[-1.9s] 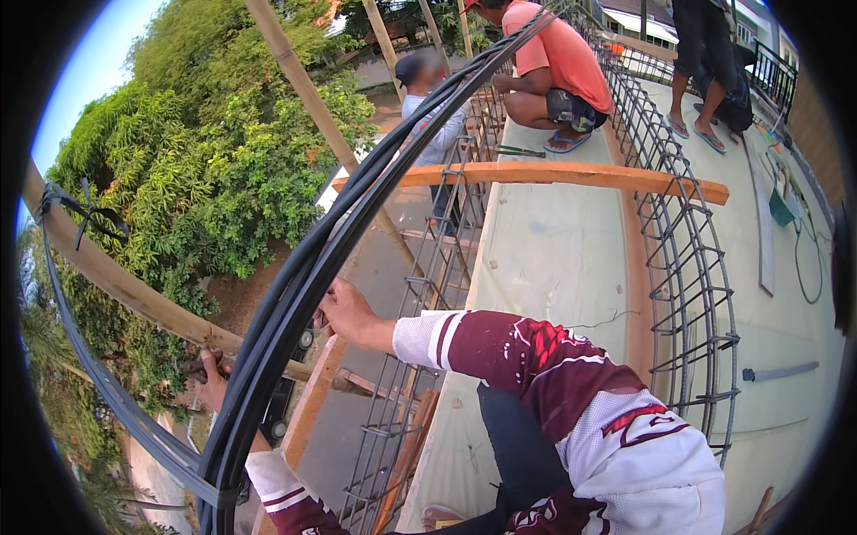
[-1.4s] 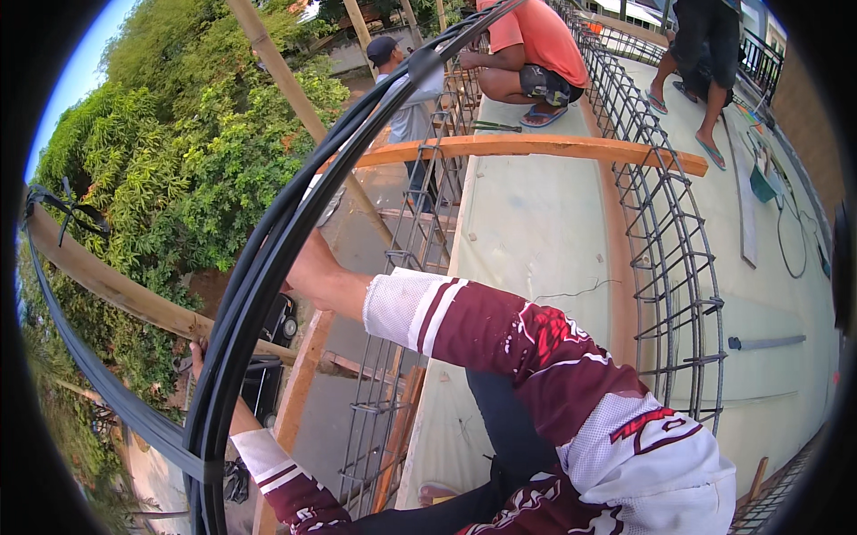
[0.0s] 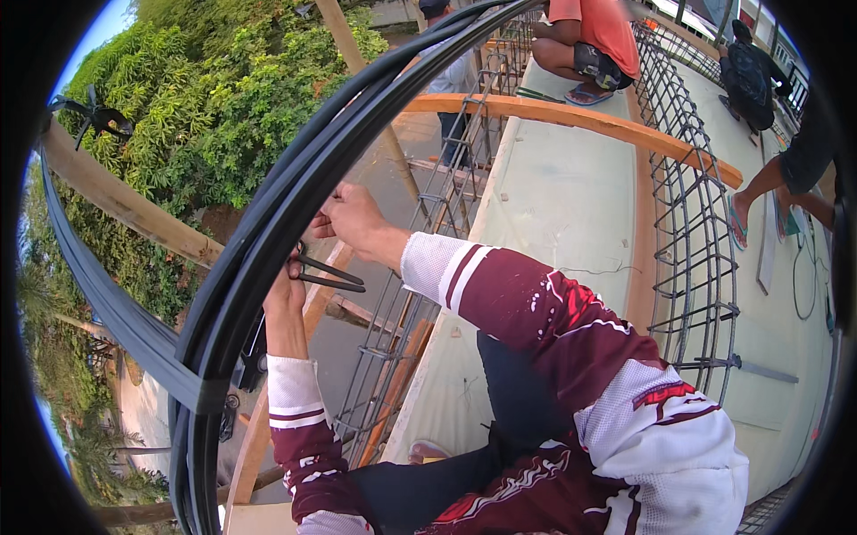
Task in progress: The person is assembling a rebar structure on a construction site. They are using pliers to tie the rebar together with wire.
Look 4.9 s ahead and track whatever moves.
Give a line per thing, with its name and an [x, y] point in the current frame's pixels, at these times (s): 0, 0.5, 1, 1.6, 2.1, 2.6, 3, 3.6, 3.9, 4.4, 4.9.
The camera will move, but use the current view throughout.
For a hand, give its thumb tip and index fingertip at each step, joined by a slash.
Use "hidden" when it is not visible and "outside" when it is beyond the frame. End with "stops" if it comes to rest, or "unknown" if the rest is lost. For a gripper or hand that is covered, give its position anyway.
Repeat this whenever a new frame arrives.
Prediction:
dark metal pliers: [312, 269] [279, 256] [276, 251] [273, 245] [272, 248] [355, 281] [357, 271] [294, 260] [262, 254] [254, 267] [238, 288]
left hand: [272, 231]/[278, 229] [279, 225]/[280, 220] [286, 228]/[297, 237] [288, 228]/[293, 229] [278, 229]/[288, 235] [289, 228]/[289, 225] [283, 218]/[286, 216] [273, 234]/[277, 232] [250, 237]/[262, 245] [234, 245]/[242, 249] [205, 272]/[211, 271]
right hand: [318, 195]/[314, 201] [322, 209]/[325, 196] [323, 214]/[318, 212] [326, 204]/[320, 212] [330, 214]/[326, 219] [339, 182]/[336, 183] [342, 178]/[344, 174] [323, 206]/[328, 207] [327, 234]/[338, 227] [351, 254]/[336, 252] [313, 310]/[314, 308]

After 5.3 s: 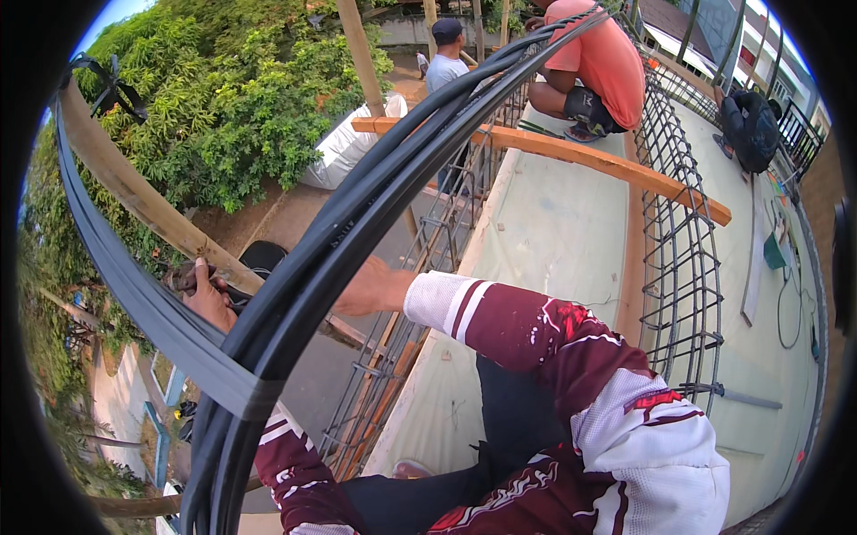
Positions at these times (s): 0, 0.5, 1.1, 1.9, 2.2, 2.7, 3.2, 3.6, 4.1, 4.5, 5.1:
dark metal pliers: [218, 285] [207, 285] [210, 287] [236, 267] [250, 260] [261, 262] [269, 261] [280, 270] [264, 272] [247, 281] [233, 271]
thin tie wire: hidden hidden hidden [264, 227] [228, 219] [263, 217] [280, 222] [293, 225] [308, 230] [284, 262] [278, 237]
left hand: [194, 265]/[199, 269] [187, 273]/[195, 274] [196, 272]/[205, 270] [231, 252]/[234, 255] [257, 241]/[256, 237] [259, 239]/[258, 244] [278, 232]/[281, 235] [275, 234]/[281, 240] [244, 232]/[255, 238] [235, 237]/[241, 245] [217, 233]/[225, 236]
right hand: [328, 287]/[321, 286] [322, 288]/[316, 284] [317, 262]/[315, 262] [323, 268]/[309, 254] [323, 257]/[312, 246] [308, 248]/[300, 246] [321, 228]/[325, 222] [321, 250]/[328, 250] [334, 212]/[340, 207] [319, 270]/[322, 265] [330, 239]/[333, 241]

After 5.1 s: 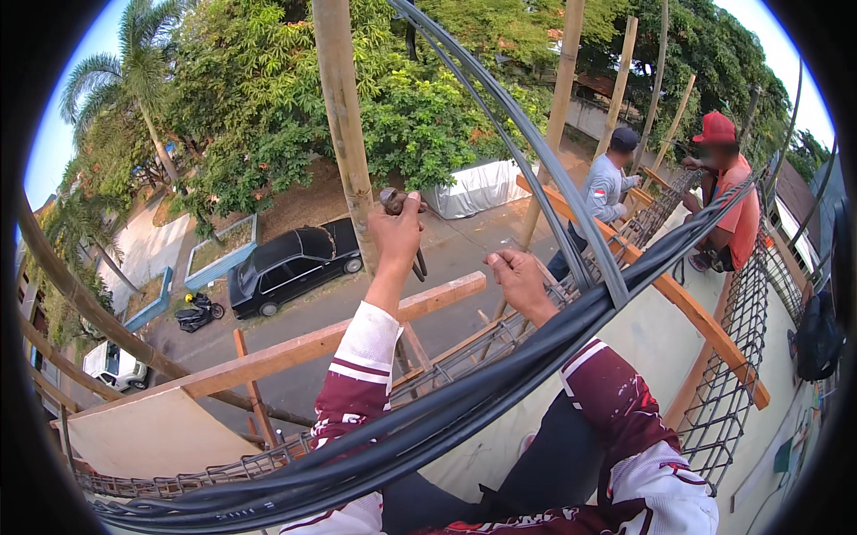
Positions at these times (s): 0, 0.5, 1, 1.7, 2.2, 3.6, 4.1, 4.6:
dark metal pliers: [407, 231] [393, 239] [347, 219] [343, 233] [359, 235] [390, 238] [395, 247] [401, 254]
thin tie wire: [458, 231] [437, 245] hidden hidden hidden hidden hidden [457, 251]
left hand: [415, 194]/[418, 201] [388, 198]/[393, 205] [363, 196]/[365, 205] [331, 197]/[338, 201] [369, 204]/[372, 210] [383, 199]/[385, 205] [399, 206]/[398, 207] [401, 211]/[399, 215]
right hand: [492, 260]/[490, 262] [474, 276]/[471, 270] [478, 279]/[471, 273] [486, 275]/[484, 275] [484, 273]/[476, 266] [483, 265]/[482, 264] [485, 273]/[486, 273] [489, 267]/[489, 268]

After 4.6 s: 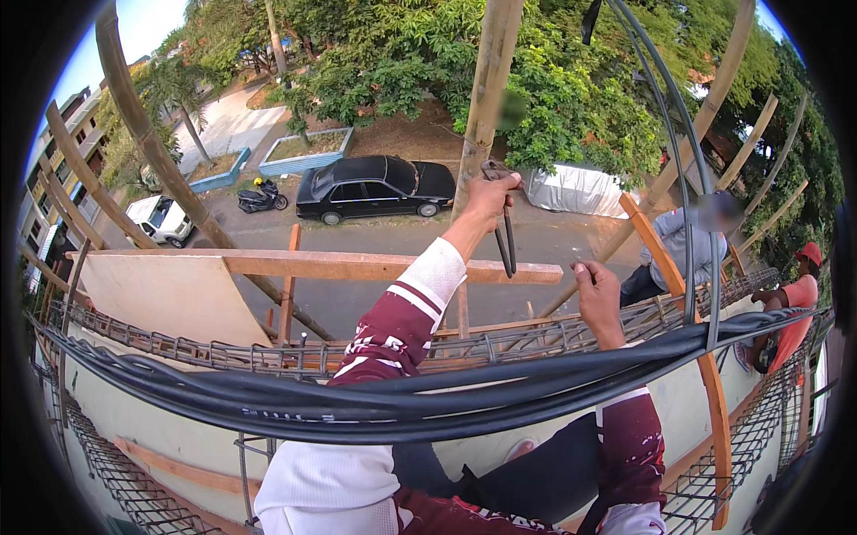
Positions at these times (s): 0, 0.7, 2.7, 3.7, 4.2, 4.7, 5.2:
dark metal pliers: [502, 217] [501, 220] [503, 234] [526, 240] [520, 232] [513, 225] [474, 149]
thin tie wire: [556, 238] [553, 243] hidden [567, 256] [566, 243] [557, 236] hidden
left hand: [519, 176]/[515, 180] [519, 176]/[516, 178] [526, 203]/[519, 206] [557, 211]/[553, 215] [550, 202]/[545, 203] [541, 189]/[536, 194] [483, 155]/[474, 155]
right hand: [579, 267]/[578, 267] [576, 277]/[574, 275] [512, 481]/[475, 458] [569, 281]/[560, 287] [579, 278]/[575, 276] [571, 274]/[569, 279] [553, 271]/[553, 275]

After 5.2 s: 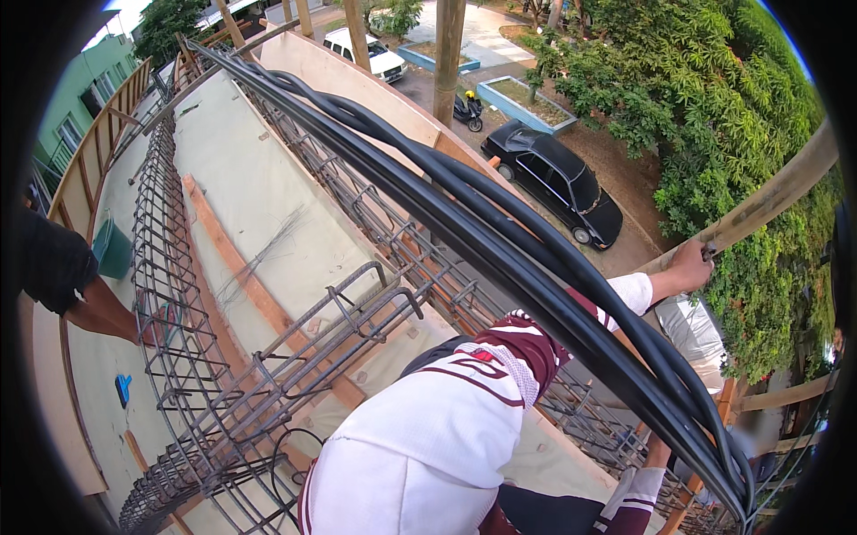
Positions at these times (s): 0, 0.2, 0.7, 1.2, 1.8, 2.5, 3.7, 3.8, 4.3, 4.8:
dark metal pliers: [706, 253] [695, 244] [681, 228] [681, 223] [687, 277] hidden [690, 364] [692, 380] [707, 437] [706, 488]
left hand: [708, 263]/[701, 256] [698, 253]/[691, 251] [683, 243]/[677, 233] [683, 236]/[674, 230] [677, 217]/[672, 220] [671, 222]/[665, 226] [707, 270]/[708, 281] [713, 286]/[714, 298] [734, 340]/[733, 353] [724, 284]/[723, 289]
right hand: [668, 389]/[664, 391] [691, 387]/[686, 387] [658, 378]/[654, 373] [652, 371]/[650, 368] [654, 376]/[653, 371] [662, 393]/[663, 386] [709, 457]/[709, 452] [696, 436]/[704, 430] [675, 419]/[690, 418] [674, 452]/[682, 450]

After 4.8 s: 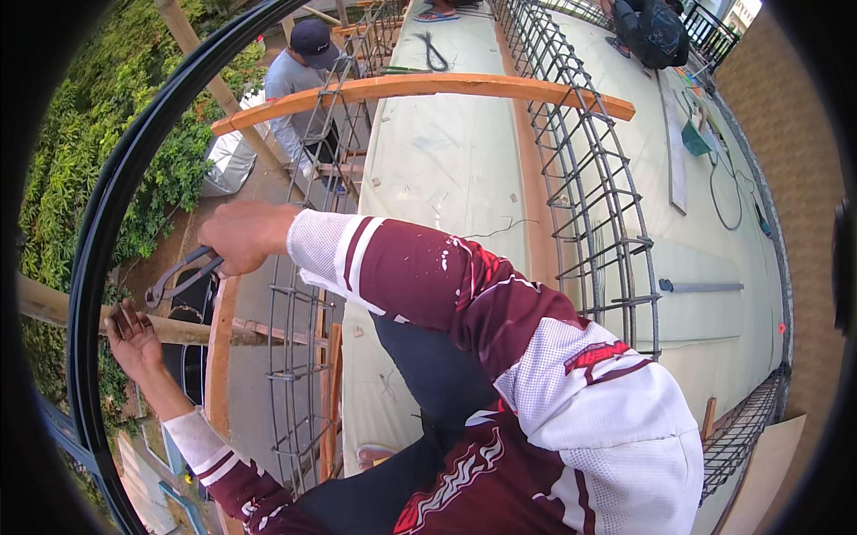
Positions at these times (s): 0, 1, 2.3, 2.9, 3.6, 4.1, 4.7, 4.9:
dark metal pliers: [185, 274] [446, 238] hidden hidden [410, 233] stops
thin tie wire: hidden [177, 335] [283, 184] [286, 204] [310, 226] [357, 184] [360, 326] [352, 331]
left hand: [107, 318]/[111, 308] [139, 286]/[145, 274] [568, 287]/[571, 271] [690, 361]/[688, 324] [560, 260]/[550, 238] [313, 305]/[310, 287] [356, 334]/[350, 329] [348, 341]/[349, 338]
right hand: [228, 274]/[225, 252] [450, 260]/[465, 253] [241, 256]/[252, 277] [249, 272]/[260, 297] [240, 289]/[257, 313] [318, 223]/[325, 248] [354, 364]/[365, 373] [346, 377]/[358, 388]

